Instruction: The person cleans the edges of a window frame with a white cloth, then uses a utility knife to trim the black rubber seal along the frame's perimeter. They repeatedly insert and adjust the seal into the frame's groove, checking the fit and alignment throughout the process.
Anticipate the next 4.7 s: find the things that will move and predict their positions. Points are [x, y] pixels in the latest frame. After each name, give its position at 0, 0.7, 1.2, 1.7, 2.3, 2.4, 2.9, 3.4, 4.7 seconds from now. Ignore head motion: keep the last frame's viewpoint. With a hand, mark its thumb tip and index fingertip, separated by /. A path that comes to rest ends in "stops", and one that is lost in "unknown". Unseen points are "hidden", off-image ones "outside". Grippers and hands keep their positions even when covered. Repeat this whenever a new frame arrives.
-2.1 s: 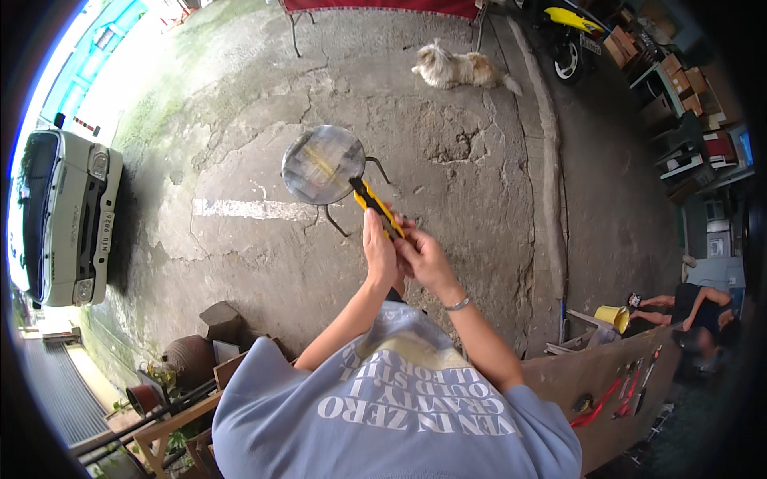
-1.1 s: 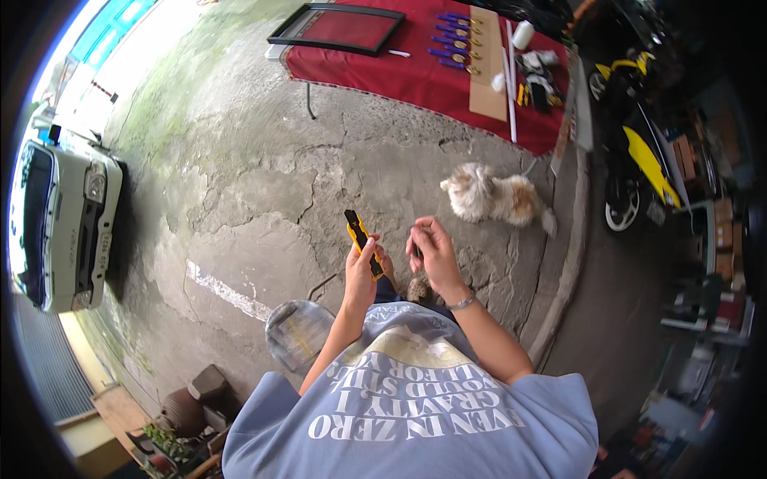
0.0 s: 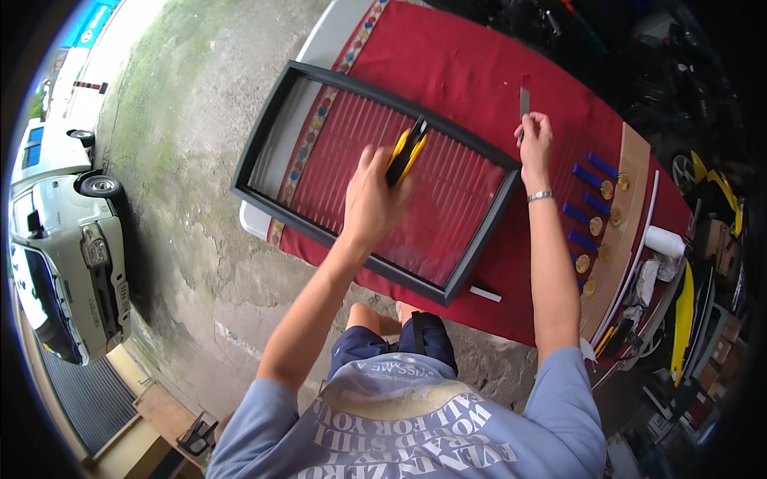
yellow and black utility knife: [406, 151] [448, 88] stops
metal cutter blade: [525, 104] [468, 119] [276, 173] [280, 182] [274, 186] stops
left hand: [406, 177]/[395, 156] [375, 139]/[369, 127] [235, 193]/[232, 184] [252, 177]/[259, 176] [262, 173]/[258, 171] [264, 174]/[261, 173] [266, 177]/[265, 174] stops
right hand: [524, 115]/[521, 118] [470, 133]/[468, 133] [286, 173]/[287, 172] [284, 182]/[287, 181] [277, 186]/[280, 183] stops

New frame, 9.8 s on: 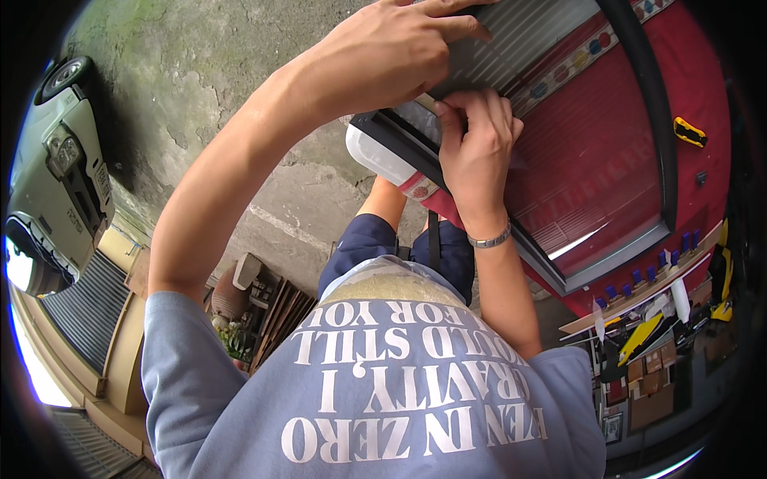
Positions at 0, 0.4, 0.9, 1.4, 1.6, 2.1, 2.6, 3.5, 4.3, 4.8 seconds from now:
metal cutter blade: [428, 102] [433, 98] [425, 103] [425, 104] [421, 106] [422, 108] [417, 116] [418, 114] [453, 101] [374, 20]
left hand: [437, 82]/[428, 81] [435, 83]/[428, 79] [433, 85]/[424, 80] [433, 90]/[424, 84] [431, 89]/[423, 82] [431, 91]/[422, 83] [427, 98]/[419, 88] [435, 91]/[430, 81] unknown
right hand: [441, 104]/[449, 104] [443, 103]/[451, 102] [437, 106]/[445, 104] [436, 109]/[444, 105] [435, 110]/[442, 107] [434, 114]/[442, 110] [427, 118]/[435, 115] [429, 118]/[436, 115] [459, 107]/[470, 115] [380, 19]/[405, 21]

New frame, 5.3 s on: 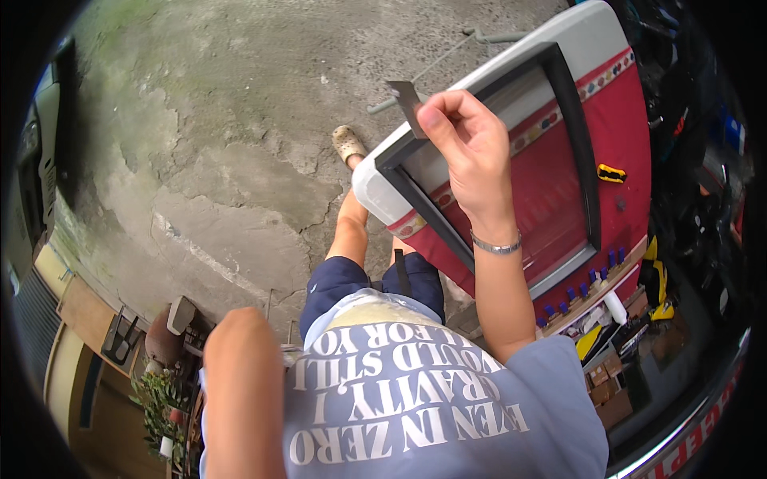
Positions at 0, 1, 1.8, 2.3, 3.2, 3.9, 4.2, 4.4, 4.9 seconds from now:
metal cutter blade: [409, 107] [474, 136] [428, 146] [429, 148] [444, 152] [423, 150] stops
right hand: [420, 105]/[420, 113] [475, 144]/[475, 146] [434, 156]/[441, 156] [434, 155]/[439, 156] [451, 152]/[454, 153] [433, 153]/[435, 149] stops

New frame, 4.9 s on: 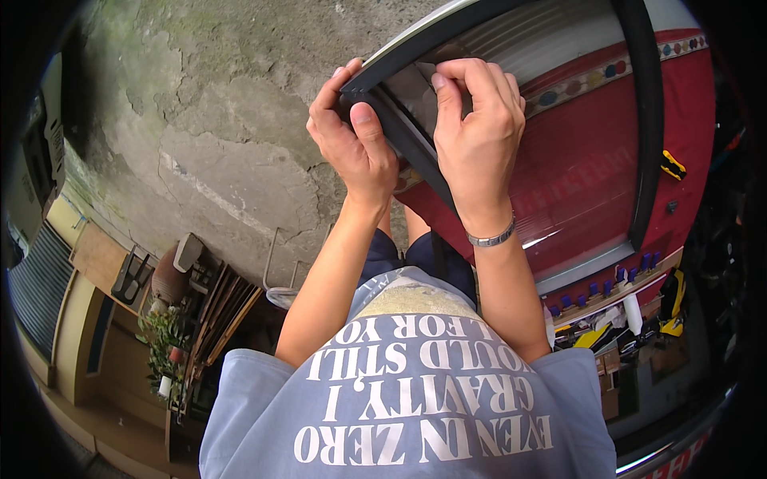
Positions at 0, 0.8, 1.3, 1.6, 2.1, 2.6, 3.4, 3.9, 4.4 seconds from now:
metal cutter blade: [427, 73] [415, 80] [410, 83] [416, 78] [419, 77] [412, 79] [403, 87] [474, 99] [510, 106]
right hand: [440, 78]/[444, 75] [430, 86]/[431, 84] [424, 88]/[425, 86] [428, 82]/[432, 79] [433, 80]/[436, 79] [423, 85]/[426, 82] [418, 88]/[422, 85] [477, 90]/[489, 85] [518, 96]/[523, 94]

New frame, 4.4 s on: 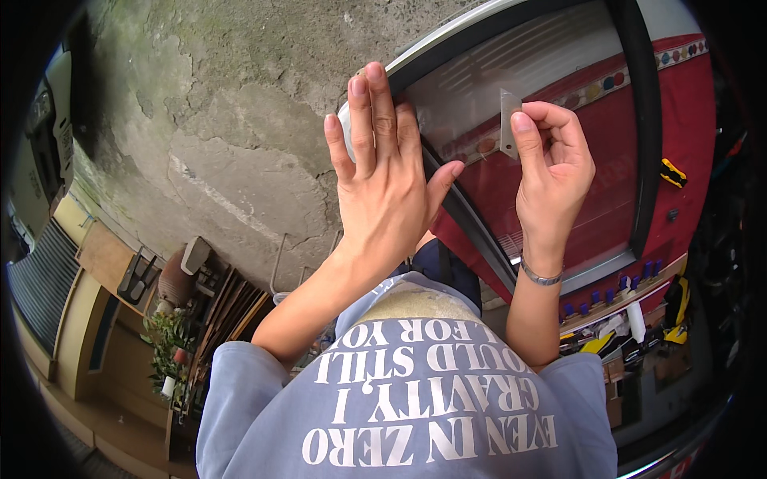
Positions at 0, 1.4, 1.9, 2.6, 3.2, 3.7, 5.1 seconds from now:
metal cutter blade: [509, 121] [542, 124] [550, 136] [545, 134] [579, 139] [453, 113] [423, 102]
left hand: [454, 169]/[403, 109] [473, 188]/[425, 122] [500, 201]/[450, 133] [356, 186]/[357, 169] [355, 168]/[333, 146] [340, 129]/[321, 99] [360, 115]/[353, 93]
right hand: [516, 112]/[522, 109] [553, 119]/[556, 109] [558, 132]/[562, 125] [553, 129]/[559, 123] [593, 140]/[596, 127] [461, 117]/[467, 116] [435, 102]/[439, 103]

